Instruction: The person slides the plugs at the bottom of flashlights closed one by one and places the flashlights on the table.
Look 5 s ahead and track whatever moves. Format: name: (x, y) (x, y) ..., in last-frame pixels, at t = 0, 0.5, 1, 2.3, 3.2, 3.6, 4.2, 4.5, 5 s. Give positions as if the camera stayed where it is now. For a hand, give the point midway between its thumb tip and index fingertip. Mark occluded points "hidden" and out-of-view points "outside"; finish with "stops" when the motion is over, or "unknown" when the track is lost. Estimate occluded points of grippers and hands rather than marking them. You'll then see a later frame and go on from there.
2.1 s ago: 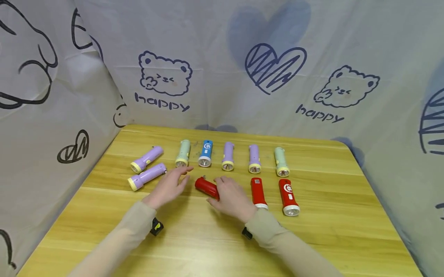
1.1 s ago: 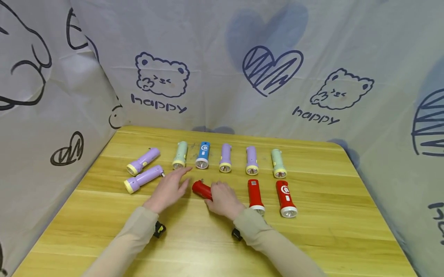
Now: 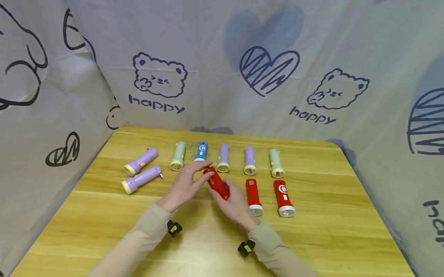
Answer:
all-red flashlight: (219, 186) (227, 184) (230, 185) (236, 185) (234, 185) (232, 187) (226, 191) (222, 196) (222, 199)
left hand: (211, 166) (217, 165) (221, 169) (226, 172) (224, 169) (222, 173) (218, 175) (216, 178) (212, 176)
right hand: (212, 184) (219, 180) (225, 179) (231, 179) (231, 179) (229, 181) (221, 185) (219, 189) (217, 191)

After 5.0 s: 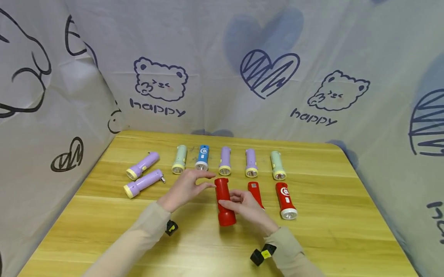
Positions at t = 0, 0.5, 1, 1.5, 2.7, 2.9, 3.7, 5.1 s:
left hand: (214, 179) (204, 181) (201, 187) (201, 189) (202, 189) (198, 185) (162, 165) (160, 179)
right hand: (219, 194) (217, 193) (216, 195) (219, 194) (222, 196) (222, 194) (204, 170) (186, 171)

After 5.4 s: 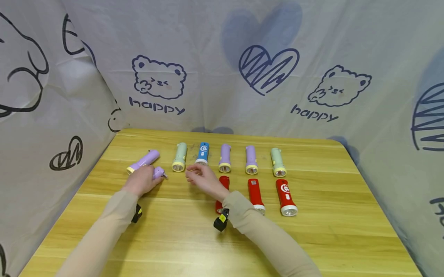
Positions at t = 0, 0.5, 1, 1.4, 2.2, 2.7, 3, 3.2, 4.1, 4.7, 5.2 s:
purple flashlight with yellow rim: (146, 178) (152, 175) (168, 168) (187, 166) (207, 168) (207, 170) (206, 170) (205, 171) (204, 172) (205, 173) (209, 174)
left hand: (161, 175) (165, 165) (180, 156) (196, 161) (214, 164) (212, 167) (209, 170) (210, 169) (211, 170) (212, 170) (214, 173)
right hand: (187, 169) (192, 166) (203, 157) (215, 154) (226, 155) (224, 156) (221, 157) (218, 158) (214, 159) (214, 161) (217, 163)

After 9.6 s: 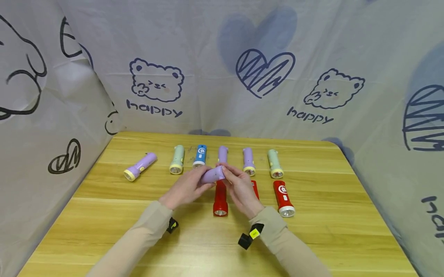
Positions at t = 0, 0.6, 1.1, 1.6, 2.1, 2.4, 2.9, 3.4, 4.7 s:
purple flashlight with yellow rim: (207, 178) (207, 169) (200, 163) (196, 179) (197, 191) stops
left hand: (213, 176) (212, 168) (205, 163) (199, 178) (199, 190) (199, 190) (200, 190) (200, 189) (196, 188)
right hand: (220, 164) (230, 155) (249, 158) (246, 167) (243, 171) (242, 173) (240, 174) (239, 174) (227, 179)

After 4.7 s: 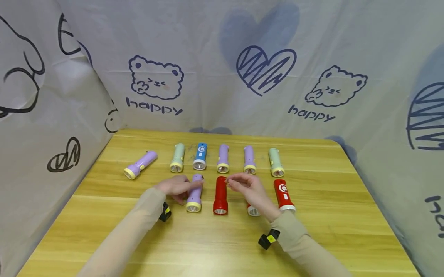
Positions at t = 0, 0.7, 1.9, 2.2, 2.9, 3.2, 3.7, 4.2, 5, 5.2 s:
purple flashlight with yellow rim: (141, 165) (141, 165) (144, 165) (146, 167) (151, 166) (166, 160) (193, 156) (211, 165) (219, 173) (220, 173)
left hand: (196, 186) (171, 156) (154, 159) (153, 164) (157, 161) (172, 157) (199, 153) (218, 164) (226, 170) (226, 170)
right hand: (227, 178) (204, 183) (180, 193) (180, 195) (189, 192) (200, 184) (223, 164) (229, 160) (225, 163) (226, 162)

